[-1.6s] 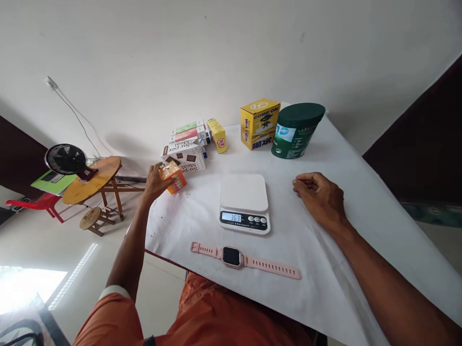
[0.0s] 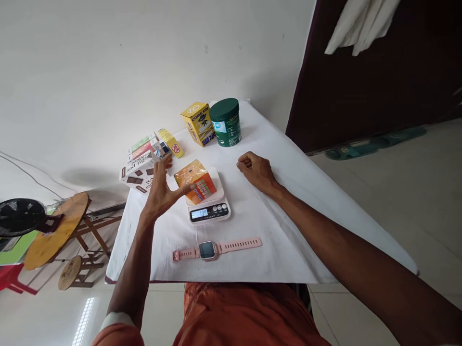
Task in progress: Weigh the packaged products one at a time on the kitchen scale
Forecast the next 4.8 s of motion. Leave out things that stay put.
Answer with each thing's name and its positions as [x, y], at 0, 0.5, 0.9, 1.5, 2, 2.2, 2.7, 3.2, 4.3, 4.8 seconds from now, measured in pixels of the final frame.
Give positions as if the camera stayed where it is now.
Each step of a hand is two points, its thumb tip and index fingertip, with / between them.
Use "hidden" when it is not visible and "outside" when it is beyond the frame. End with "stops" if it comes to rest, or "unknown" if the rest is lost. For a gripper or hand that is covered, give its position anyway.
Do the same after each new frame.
orange box: [196, 181] [202, 152] [208, 142] stops
white Super Meal box: [140, 172] [140, 172] [140, 172] [140, 172] [144, 177] [140, 170] [195, 177] [191, 177] [195, 175] [250, 145]
left hand: [194, 183]/[175, 154] [204, 154]/[193, 141] [210, 142]/[203, 129] [164, 163]/[149, 145] [143, 183]/[133, 169] [139, 178]/[125, 162] [188, 183]/[179, 161] [145, 164]/[156, 162] [170, 194]/[170, 191] [171, 197]/[172, 193]
right hand: [239, 164]/[238, 163] [240, 164]/[238, 164] [238, 164]/[238, 164] [236, 168]/[237, 166] [236, 167]/[237, 166] [237, 166]/[237, 166] [238, 166]/[237, 165] [237, 166]/[237, 166] [201, 184]/[198, 157] [251, 157]/[253, 136]

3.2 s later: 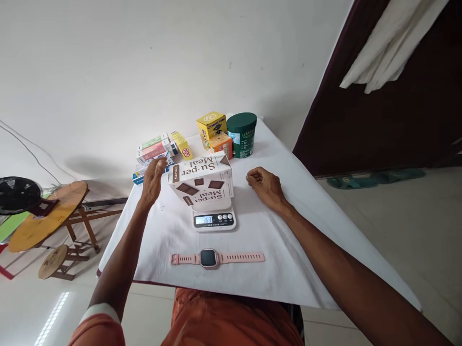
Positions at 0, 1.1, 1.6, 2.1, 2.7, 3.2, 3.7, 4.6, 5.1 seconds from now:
white Super Meal box: [202, 181] [206, 180] [261, 160] [248, 159] [245, 154] [248, 151] stops
slim yellow box: [181, 145] [181, 145] [181, 145] [181, 145] [181, 145] [181, 145] [181, 145] [185, 146] [200, 174]
left hand: [160, 161]/[169, 161] [175, 195]/[175, 191] [176, 197]/[177, 194] [176, 198]/[177, 194] [176, 197]/[177, 194] [184, 201]/[187, 200] [170, 187]/[169, 185] [188, 144]/[179, 135] [191, 178]/[190, 160]
right hand: [248, 178]/[247, 177] [213, 189]/[212, 162] [264, 171]/[268, 151] [251, 168]/[256, 148] [248, 169]/[262, 155] [224, 186]/[229, 193] [223, 186]/[227, 191] [238, 180]/[240, 185] [241, 183]/[242, 186]

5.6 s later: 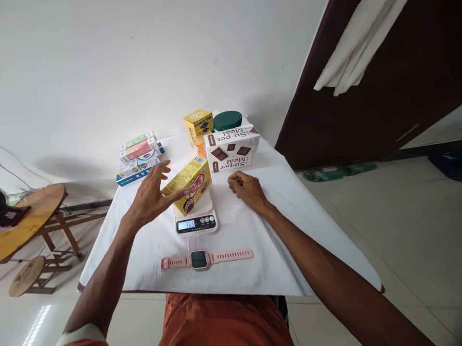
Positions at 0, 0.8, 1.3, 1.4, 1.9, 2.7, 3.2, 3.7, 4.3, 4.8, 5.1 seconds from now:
slim yellow box: [188, 185] [175, 131] [186, 134] [184, 138] stops
pink smartwatch: [199, 259] [199, 259] [199, 259] [199, 259] [198, 259] [186, 251] [164, 230] [147, 210] [150, 211] [173, 270] [189, 258]
pink toothpaste box: [138, 151] [138, 151] [138, 151] [138, 151] [138, 151] [138, 151] [138, 151] [144, 153] [145, 149] [197, 197] [198, 199]
left hand: [187, 190]/[174, 164] [174, 130]/[166, 130] [190, 133]/[183, 126] [189, 136]/[181, 127] [200, 258]/[195, 244] [176, 271]/[179, 244] [150, 234]/[160, 212] [120, 206]/[144, 189] [122, 206]/[149, 187] [175, 284]/[178, 257] [192, 272]/[198, 253]
right hand: [230, 181]/[230, 185] [230, 179]/[231, 184] [229, 180]/[230, 182] [230, 181]/[230, 183] [229, 186]/[231, 188] [206, 182]/[210, 183] [143, 156]/[145, 142] [141, 155]/[148, 150] [144, 158]/[146, 143] [193, 204]/[197, 191] [193, 207]/[196, 194]

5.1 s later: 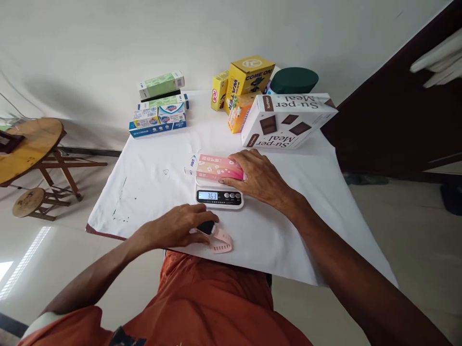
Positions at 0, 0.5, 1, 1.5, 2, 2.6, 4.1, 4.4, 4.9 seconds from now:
pink smartwatch: [206, 227] [177, 210] [184, 205] [178, 211] [159, 208] [182, 190] [205, 231] [232, 245] [234, 246]
pink toothpaste box: [220, 169] [223, 174] [223, 174] [220, 173] [255, 157] [254, 151] [270, 164] stops
blue and white soap box: [172, 112] [172, 112] [172, 112] [172, 112] [172, 112] [172, 112] [223, 161] [226, 166] [229, 168]
left hand: [216, 243]/[222, 225] [167, 220]/[191, 212] [186, 201]/[169, 188] [181, 209]/[174, 204] [163, 207]/[167, 203] [185, 197]/[190, 194] [168, 230]/[215, 218] [209, 255]/[243, 234] [209, 263]/[243, 239]
right hand: [221, 177]/[227, 164] [217, 156]/[224, 149] [164, 129]/[161, 113] [210, 181]/[213, 160] [255, 165]/[259, 148] [242, 154]/[243, 140] [216, 172]/[215, 156] [214, 174]/[214, 153] [254, 169]/[256, 168]

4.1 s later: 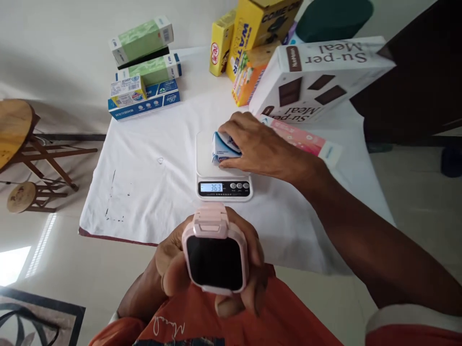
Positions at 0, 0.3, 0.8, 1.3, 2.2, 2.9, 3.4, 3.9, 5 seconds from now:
pink smartwatch: [214, 259] [258, 287] [258, 290] [246, 322] outside [270, 291] [232, 253] hidden [224, 236]
blue and white soap box: [227, 147] [231, 154] [235, 157] [235, 157] [302, 127] [309, 119] stops
yellow and white soap box: [128, 91] [128, 91] [128, 91] [128, 91] [128, 91] [128, 91] [128, 91] [126, 96] [219, 150]
left hand: [163, 283]/[227, 242] [230, 332]/[268, 263] [231, 342]/[268, 272] outside/[278, 283] outside/[297, 307] outside/[287, 285] [211, 298]/[237, 266] [253, 270]/[274, 273] [209, 237]/[213, 224]
right hand: [218, 161]/[216, 141] [217, 164]/[215, 138] [269, 158]/[271, 155] [234, 168]/[246, 140] [280, 139]/[301, 118] [266, 127]/[288, 94] [164, 104]/[160, 87] [135, 111]/[126, 93] [219, 165]/[216, 145]

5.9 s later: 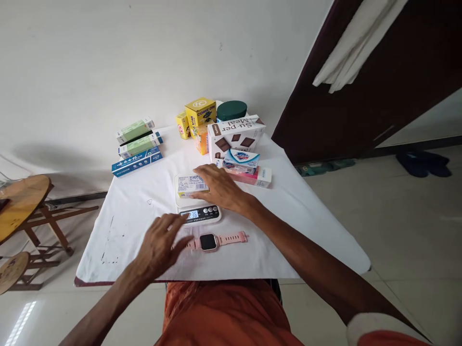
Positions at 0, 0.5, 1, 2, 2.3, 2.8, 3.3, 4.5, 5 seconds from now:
yellow and white soap box: [192, 185] [225, 163] [239, 159] [246, 156] stops
blue toothpaste box: [136, 161] [136, 161] [136, 161] [135, 168] [134, 170] [183, 188] [199, 185] hidden [194, 148]
left hand: [190, 234]/[190, 213] [189, 232]/[172, 187] [192, 231]/[176, 188] [180, 248]/[158, 206] [171, 250]/[150, 215] [164, 215]/[149, 190] [194, 196]/[195, 174] unknown
right hand: [193, 193]/[191, 175] [220, 175]/[220, 156] [231, 163]/[234, 144] [146, 172]/[143, 163] [148, 174]/[143, 165] [198, 194]/[194, 182] [243, 169]/[247, 175] [265, 172]/[269, 182] [268, 171]/[273, 181]

